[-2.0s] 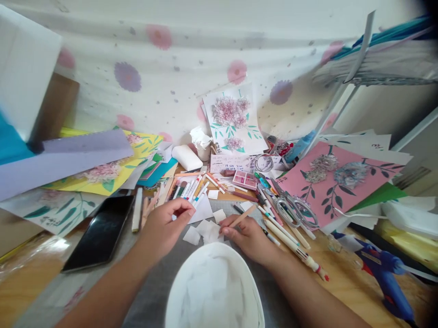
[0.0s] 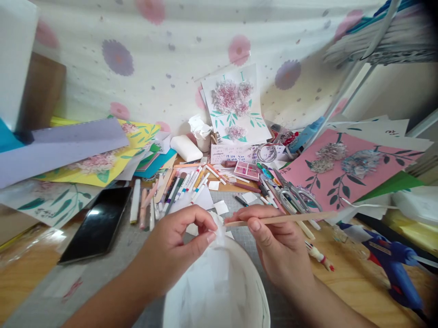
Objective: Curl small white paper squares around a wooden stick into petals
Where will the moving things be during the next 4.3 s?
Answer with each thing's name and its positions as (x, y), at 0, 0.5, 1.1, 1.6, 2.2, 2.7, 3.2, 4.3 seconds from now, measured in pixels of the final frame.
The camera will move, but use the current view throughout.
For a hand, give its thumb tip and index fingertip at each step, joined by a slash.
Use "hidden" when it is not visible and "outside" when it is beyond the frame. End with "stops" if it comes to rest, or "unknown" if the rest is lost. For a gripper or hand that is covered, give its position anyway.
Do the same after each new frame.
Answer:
wooden stick: (279, 219) (287, 229) (282, 240) (278, 222) (282, 221) (288, 225) (240, 212) (273, 221)
small white paper square: (218, 228) (219, 228) (210, 224) (219, 234) (219, 235) (207, 232) hidden hidden
left hand: (212, 231)/(213, 235) (211, 230)/(213, 221) (209, 225)/(208, 215) (216, 238)/(216, 225) (210, 239)/(214, 226) (200, 234)/(205, 228) (192, 211)/(201, 217) (214, 227)/(212, 239)
right hand: (250, 223)/(242, 219) (248, 229)/(238, 225) (258, 258)/(246, 265) (251, 228)/(243, 227) (250, 225)/(242, 224) (268, 237)/(258, 241) (220, 221)/(218, 227) (246, 227)/(238, 223)

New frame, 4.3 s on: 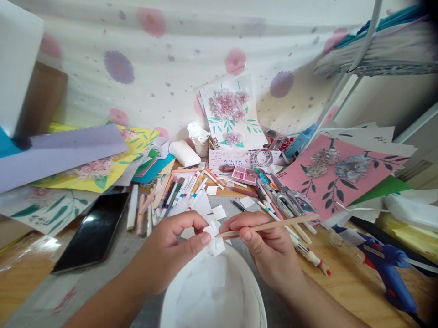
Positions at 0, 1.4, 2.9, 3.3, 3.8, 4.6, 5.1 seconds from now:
wooden stick: (268, 226) (271, 230) (277, 235) (290, 235) (289, 242) (287, 244) (286, 241)
left hand: (211, 232)/(209, 245) (211, 230)/(204, 247) (212, 241)/(214, 242) (212, 239)/(212, 243) (210, 239)/(213, 245) (209, 241)/(213, 242) (213, 248)/(215, 235)
right hand: (242, 232)/(235, 228) (242, 237)/(234, 231) (245, 241)/(234, 236) (257, 243)/(248, 234) (249, 247)/(239, 238) (247, 251)/(236, 243) (247, 247)/(237, 239)

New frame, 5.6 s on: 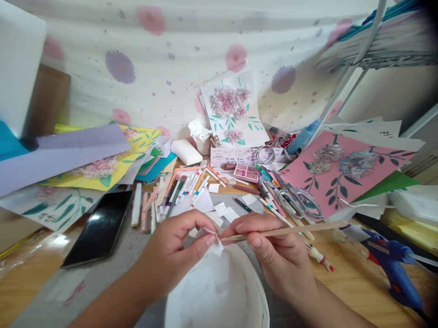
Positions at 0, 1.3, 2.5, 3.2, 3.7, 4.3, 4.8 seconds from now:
wooden stick: (284, 231) (286, 231) (288, 238) stops
small white paper square: (214, 242) (217, 248) (217, 250) (218, 252) (218, 252) (219, 252) (217, 248)
left hand: (212, 234)/(215, 240) (216, 237)/(215, 249) (216, 236)/(214, 249) (217, 239)/(213, 251) (217, 239)/(213, 251) (216, 238)/(214, 250) (215, 237)/(216, 246)
right hand: (251, 240)/(241, 232) (253, 239)/(242, 231) (250, 248)/(239, 240) (249, 247)/(239, 238) (250, 247)/(239, 238) (250, 247)/(239, 239) (244, 248)/(236, 243)

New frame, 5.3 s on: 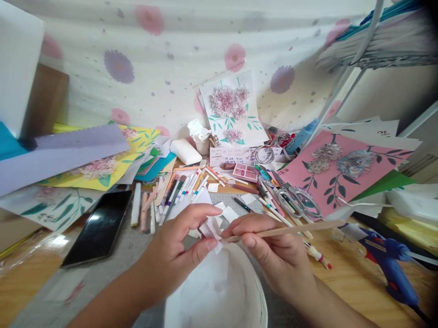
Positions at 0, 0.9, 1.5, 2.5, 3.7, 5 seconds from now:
wooden stick: (282, 231) (292, 199) (283, 231) (288, 212) (284, 253) (294, 206)
small white paper square: (212, 232) (212, 225) (216, 234) (218, 230) (210, 234) (202, 234)
left hand: (211, 237)/(220, 217) (206, 232)/(208, 241) (211, 235)/(213, 233) (209, 229)/(209, 225) (199, 231)/(208, 226) (196, 221)/(202, 222)
right hand: (243, 238)/(232, 235) (268, 197)/(265, 202) (249, 244)/(236, 241) (254, 214)/(247, 214) (236, 262)/(219, 251) (265, 212)/(257, 214)

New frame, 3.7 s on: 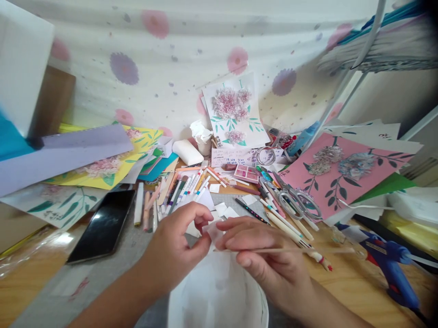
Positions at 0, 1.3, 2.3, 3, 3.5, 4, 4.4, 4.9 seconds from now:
wooden stick: (286, 251) (295, 207) (294, 231) (292, 238) (292, 238) (293, 237) (292, 251) (291, 257)
small white paper square: (214, 232) (205, 232) (220, 236) (215, 242) (214, 241) (214, 241) (208, 240) (207, 229)
left hand: (201, 230)/(211, 225) (199, 220)/(205, 221) (215, 237)/(219, 245) (220, 244)/(219, 258) (219, 244)/(217, 257) (218, 242)/(217, 257) (212, 240)/(210, 245) (211, 227)/(214, 235)
right hand: (239, 259)/(223, 248) (267, 212)/(259, 213) (262, 241)/(252, 234) (257, 250)/(248, 240) (257, 251)/(247, 240) (258, 247)/(247, 238) (248, 257)/(238, 244) (244, 259)/(236, 247)

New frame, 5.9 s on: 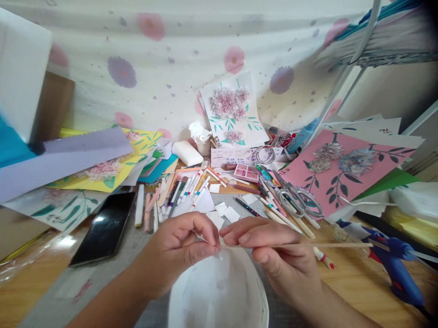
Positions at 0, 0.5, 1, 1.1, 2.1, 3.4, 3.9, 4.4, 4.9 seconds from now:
wooden stick: (297, 245) (297, 248) (295, 246) (294, 244) (290, 243) (295, 202) (293, 201) (277, 233) (246, 208)
small white paper square: (214, 248) (213, 249) (212, 243) (212, 240) (213, 239) (213, 234) (210, 239) (211, 267) hidden
thin white paper square: hidden hidden hidden hidden hidden (234, 224) (238, 236) (235, 264) hidden
left hand: (218, 245)/(215, 249) (218, 247)/(213, 251) (218, 245)/(215, 251) (218, 242)/(216, 251) (204, 228)/(208, 226) (199, 232)/(189, 249) (196, 239)/(185, 254) (202, 265)/(194, 280) (194, 203)/(197, 214)
right hand: (258, 258)/(246, 244) (257, 261)/(244, 248) (254, 257)/(242, 246) (254, 256)/(241, 246) (245, 248)/(231, 243) (269, 207)/(264, 211) (272, 207)/(268, 210) (257, 257)/(246, 263) (227, 216)/(225, 222)

